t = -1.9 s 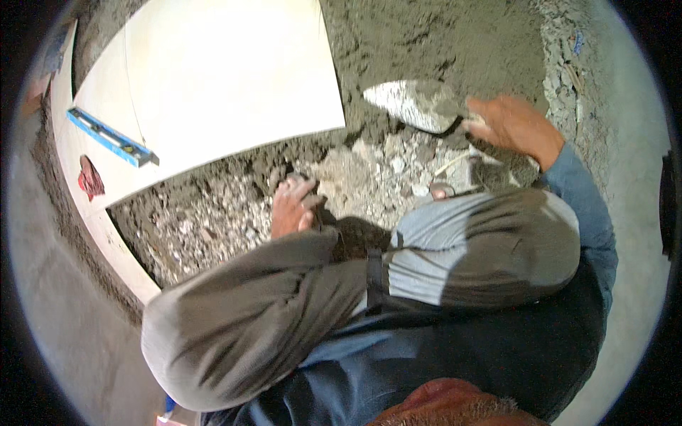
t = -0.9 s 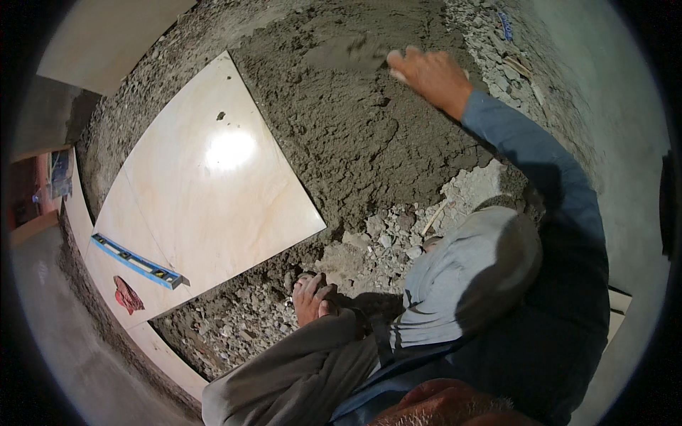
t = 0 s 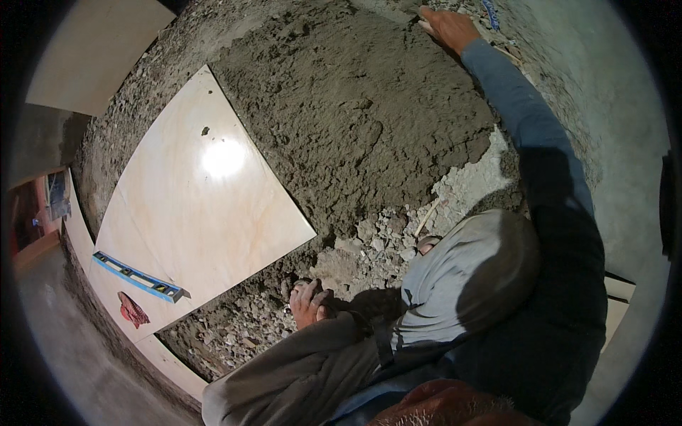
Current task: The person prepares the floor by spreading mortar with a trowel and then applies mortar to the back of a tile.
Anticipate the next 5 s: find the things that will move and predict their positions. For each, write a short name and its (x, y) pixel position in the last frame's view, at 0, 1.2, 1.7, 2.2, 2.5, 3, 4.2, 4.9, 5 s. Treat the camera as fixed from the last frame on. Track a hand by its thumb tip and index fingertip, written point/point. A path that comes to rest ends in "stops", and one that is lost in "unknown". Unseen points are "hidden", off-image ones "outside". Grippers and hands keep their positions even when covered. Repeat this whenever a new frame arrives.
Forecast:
wooden-handled steel trowel: (392, 11) (373, 22) (326, 41) (266, 61) (346, 22) (369, 24) hidden (285, 158) (304, 187)
right hand: (430, 22)/(431, 13) (372, 12)/(368, 26) (314, 32)/(315, 46) (300, 63)/(299, 48) (362, 29)/(362, 24) (388, 26)/(382, 19) (264, 21)/(268, 13) (330, 134)/(324, 133) (352, 162)/(341, 161)

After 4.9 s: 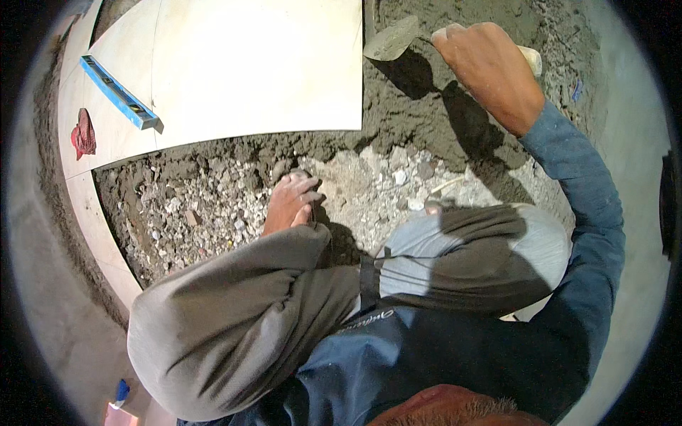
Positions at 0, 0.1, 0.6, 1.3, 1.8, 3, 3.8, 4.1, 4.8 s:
wooden-handled steel trowel: (403, 38) (402, 72) (453, 109) (454, 75) (449, 55) (527, 163) (456, 132) (466, 90) (427, 137)
left hand: (312, 209)/(315, 194) (311, 210)/(317, 195) (309, 204)/(316, 196) (307, 203)/(313, 190) (301, 199)/(309, 186) (290, 191)/(300, 180) (308, 198)/(314, 187) (310, 201)/(316, 188) (304, 203)/(312, 191)
right hand: (460, 52)/(456, 47) (463, 84)/(457, 76) (494, 131)/(495, 108) (462, 104)/(449, 105) (459, 82)/(442, 79) (516, 180)/(519, 172) (469, 181)/(482, 163) (479, 146)/(487, 130) (453, 177)/(457, 155)

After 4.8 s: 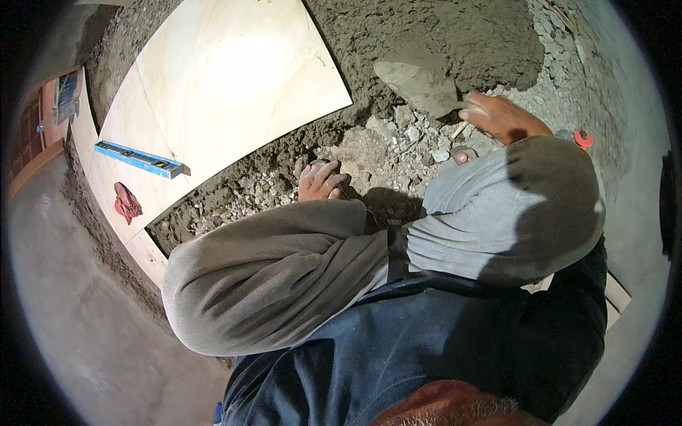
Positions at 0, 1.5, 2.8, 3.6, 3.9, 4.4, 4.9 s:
wooden-handled steel trowel: (426, 86) (218, 169) (284, 164) (277, 160) (394, 7) outside outside
left hand: (337, 189)/(342, 176) (340, 189)/(343, 173) (342, 186)/(342, 176) (337, 192)/(340, 182) (334, 188)/(338, 178) (330, 194)/(333, 184) (331, 198)/(333, 187)
right hand: (466, 116)/(466, 93) (259, 174)/(253, 159) (299, 175)/(315, 171) (301, 163)/(311, 160) (432, 16)/(426, 25) outside outside

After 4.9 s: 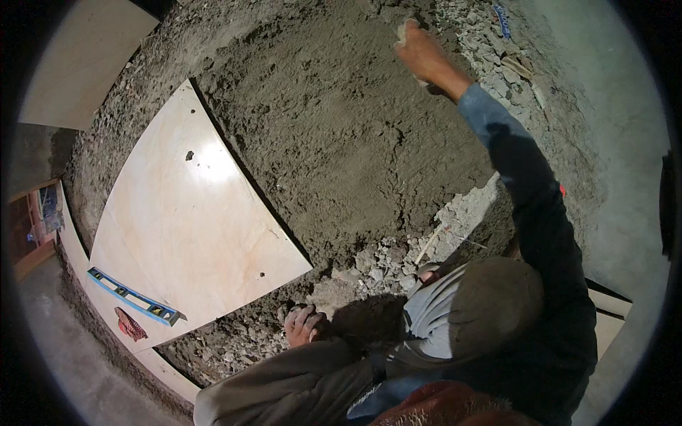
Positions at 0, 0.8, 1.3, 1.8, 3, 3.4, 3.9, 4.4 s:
wooden-handled steel trowel: (399, 19) (302, 47) (251, 67) (254, 81) (318, 29) (288, 90) (401, 12) (408, 50)
right hand: (393, 43)/(407, 23) (304, 80)/(313, 61) (255, 91)/(267, 82) (264, 77)/(263, 97) (340, 45)/(347, 39) (332, 91)/(335, 71) (417, 21)/(418, 16) (400, 66)/(382, 74)

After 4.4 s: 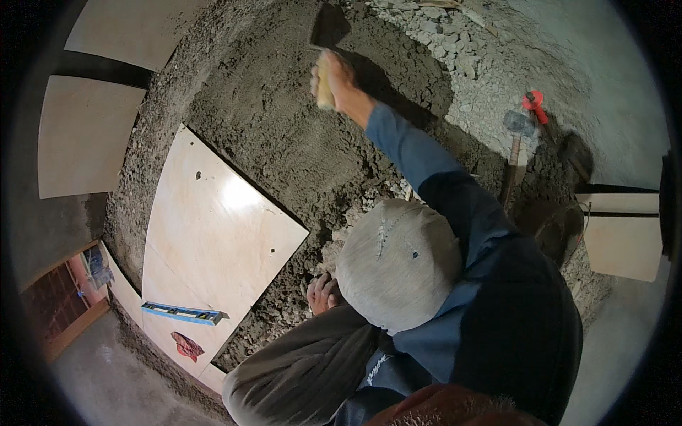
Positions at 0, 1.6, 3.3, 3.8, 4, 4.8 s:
wooden-handled steel trowel: (327, 34) (347, 150) (497, 115) (497, 115) (497, 115) hidden
large beige ceramic tile: (622, 247) (622, 247) (622, 247) (622, 247) hidden (654, 281)
right hand: (326, 49)/(318, 61) (384, 171)/(371, 148) (489, 161)/(494, 147) (637, 216)/(644, 212) (656, 218)/(661, 222) (655, 218)/(661, 216)

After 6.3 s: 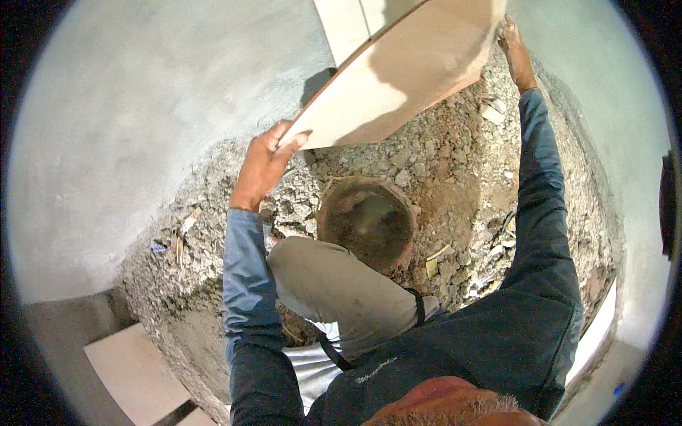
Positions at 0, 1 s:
large beige ceramic tile: (410, 72) (372, 90)
left hand: (306, 137)/(303, 131) (290, 170)/(283, 146)
right hand: (506, 28)/(504, 21) (511, 71)/(480, 81)

